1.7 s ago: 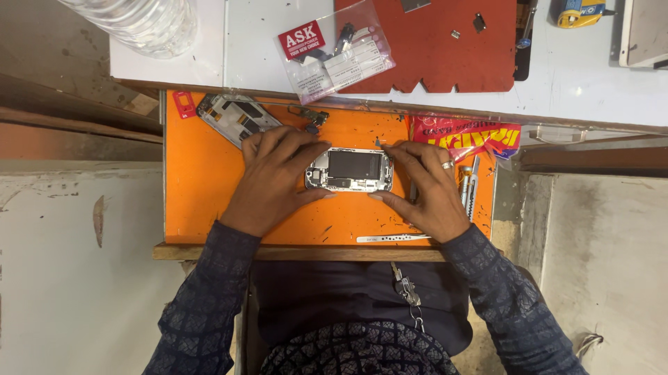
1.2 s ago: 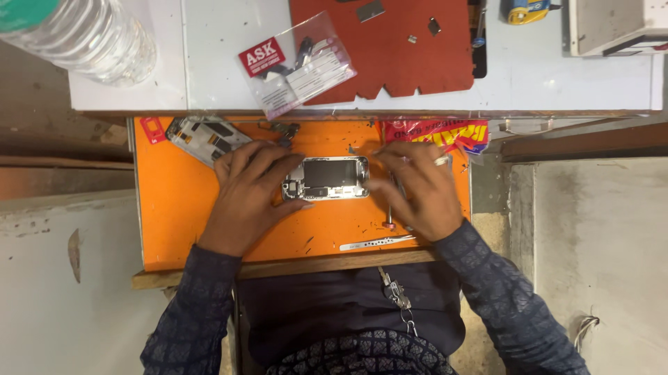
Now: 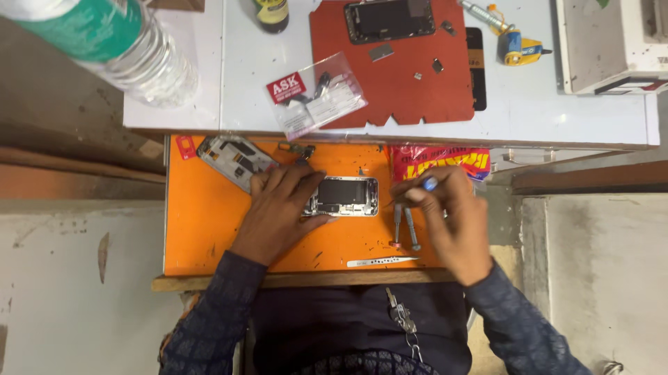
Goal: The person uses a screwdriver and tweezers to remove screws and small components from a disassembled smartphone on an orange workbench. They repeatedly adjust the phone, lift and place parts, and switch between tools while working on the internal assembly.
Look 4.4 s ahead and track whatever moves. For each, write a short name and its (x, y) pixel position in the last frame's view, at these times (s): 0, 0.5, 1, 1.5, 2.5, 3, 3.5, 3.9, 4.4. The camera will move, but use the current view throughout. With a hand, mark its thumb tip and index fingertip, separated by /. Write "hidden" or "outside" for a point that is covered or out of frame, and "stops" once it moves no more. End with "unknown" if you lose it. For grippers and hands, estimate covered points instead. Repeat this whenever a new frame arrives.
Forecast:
silver screwdriver with blue cap: (413, 192) (411, 212) outside outside (542, 308) (418, 198) (402, 206) (395, 208) (392, 206)
left hand: (327, 223)/(319, 176) (336, 224)/(318, 181) (299, 253)/(261, 228) (308, 259)/(266, 227) (310, 244)/(274, 203) (333, 216)/(313, 178) (337, 228)/(326, 185) stops
right hand: (416, 189)/(422, 183) (402, 220)/(392, 203) (504, 284)/(479, 264) (525, 314)/(489, 288) (509, 275)/(461, 260) (404, 206)/(417, 187) (393, 211)/(405, 184) (389, 211)/(393, 187) (385, 211)/(392, 185)

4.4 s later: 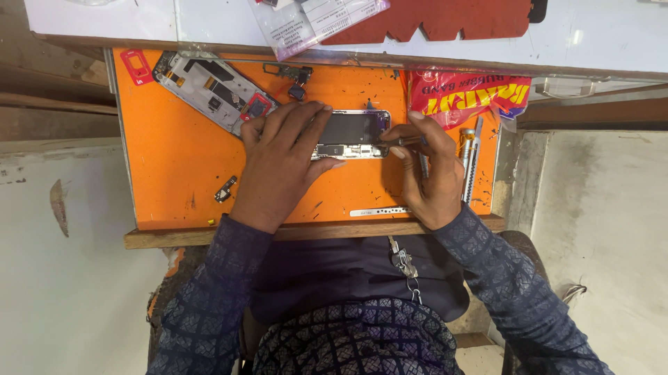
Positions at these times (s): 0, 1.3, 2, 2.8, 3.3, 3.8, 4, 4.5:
silver screwdriver with blue cap: (405, 141) (392, 148) (395, 145) (395, 141) (405, 134) stops
left hand: (340, 168)/(325, 111) (338, 168)/(324, 111) (338, 168)/(326, 112) (339, 167)/(328, 111) (345, 168)/(329, 112) (352, 171)/(340, 122) (353, 172)/(341, 124) (354, 173)/(342, 127)
right hand: (398, 147)/(414, 114) (406, 156)/(383, 126) (402, 153)/(390, 125) (391, 150)/(394, 113) (408, 145)/(412, 97) stops

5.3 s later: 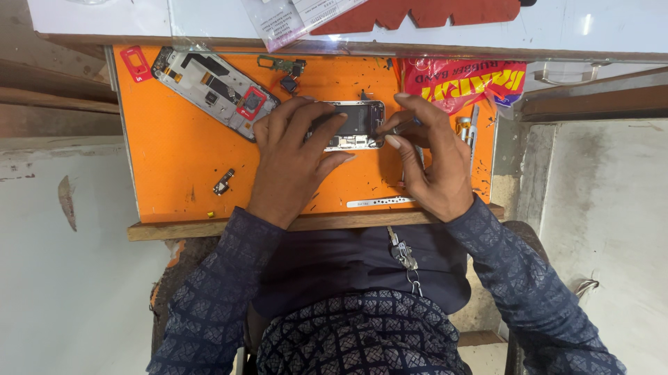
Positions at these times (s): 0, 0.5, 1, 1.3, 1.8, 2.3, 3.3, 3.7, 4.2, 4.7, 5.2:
silver screwdriver with blue cap: (397, 129) (393, 138) (389, 146) (381, 146) (389, 141) (385, 152) (386, 146) (391, 144) (384, 146) (392, 137) (391, 135)
left hand: (350, 163)/(338, 120) (346, 161)/(334, 113) (344, 156)/(328, 106) stops
right hand: (396, 138)/(405, 96) (391, 147)/(393, 109) (380, 158)/(378, 136) (408, 164)/(374, 140) (410, 159)/(382, 119) (405, 159)/(373, 129) (410, 155)/(375, 122) (416, 164)/(377, 123) (387, 157)/(376, 121) (392, 148)/(392, 109) (387, 142)/(392, 103)

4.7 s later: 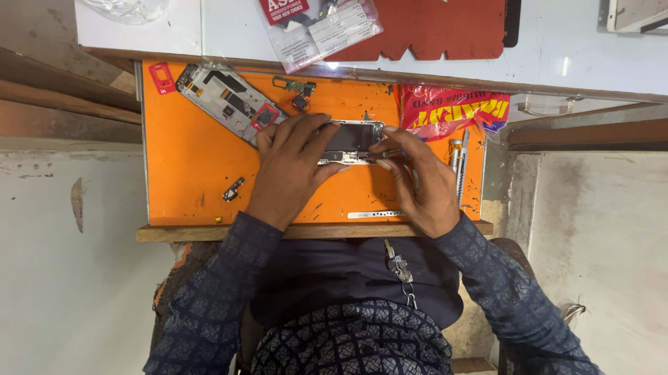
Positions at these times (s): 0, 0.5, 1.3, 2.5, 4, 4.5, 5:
silver screwdriver with blue cap: (390, 153) (388, 151) (366, 153) (364, 158) (374, 154) (368, 154) (402, 135)
right hand: (389, 164)/(391, 127) (385, 158)/(391, 123) (369, 161)/(366, 129) (382, 163)/(353, 136) (385, 159)/(364, 125) (376, 163)/(365, 127) (395, 146)/(408, 107)

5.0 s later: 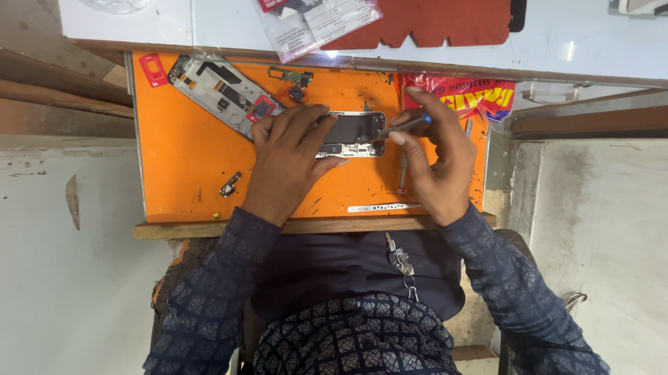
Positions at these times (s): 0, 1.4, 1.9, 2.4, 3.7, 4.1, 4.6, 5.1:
silver screwdriver with blue cap: (405, 126) (356, 194) stops
perforated metal tweezers: (382, 207) (410, 199) (422, 157) (416, 164) (418, 168) (418, 168) (403, 168) (404, 168)
left hand: (342, 165)/(330, 119) (345, 209)/(335, 191) (347, 160)/(345, 152) (345, 159)/(344, 148) (347, 158)/(345, 143) (352, 166)/(351, 146) stops
right hand: (398, 137)/(412, 96) (435, 206)/(415, 188) (402, 159)/(405, 144) (395, 160)/(398, 148) (391, 165)/(395, 155) (389, 167)/(394, 156) (383, 170)/(385, 156) (383, 170)/(386, 157)

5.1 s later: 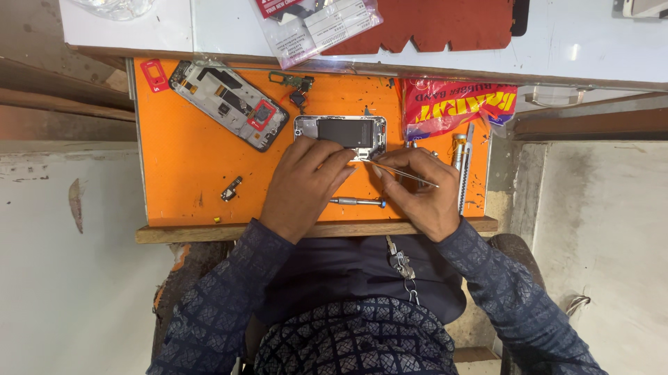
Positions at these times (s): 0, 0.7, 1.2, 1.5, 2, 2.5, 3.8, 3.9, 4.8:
perforated metal tweezers: (403, 174) (426, 165) (412, 170) (411, 169) (419, 172) (407, 178) (398, 169) stops
left hand: (349, 173)/(347, 153) (345, 168)/(347, 155) (347, 168)/(346, 153) (346, 167)/(347, 153) (344, 170)/(347, 155) (348, 171)/(348, 159) (333, 158)/(334, 149) stops
right hand: (382, 176)/(385, 162) (401, 166)/(404, 153) (389, 169)/(392, 159) (390, 170)/(391, 159) (391, 176)/(392, 163) (381, 182)/(382, 167) (377, 167)/(383, 155) stops

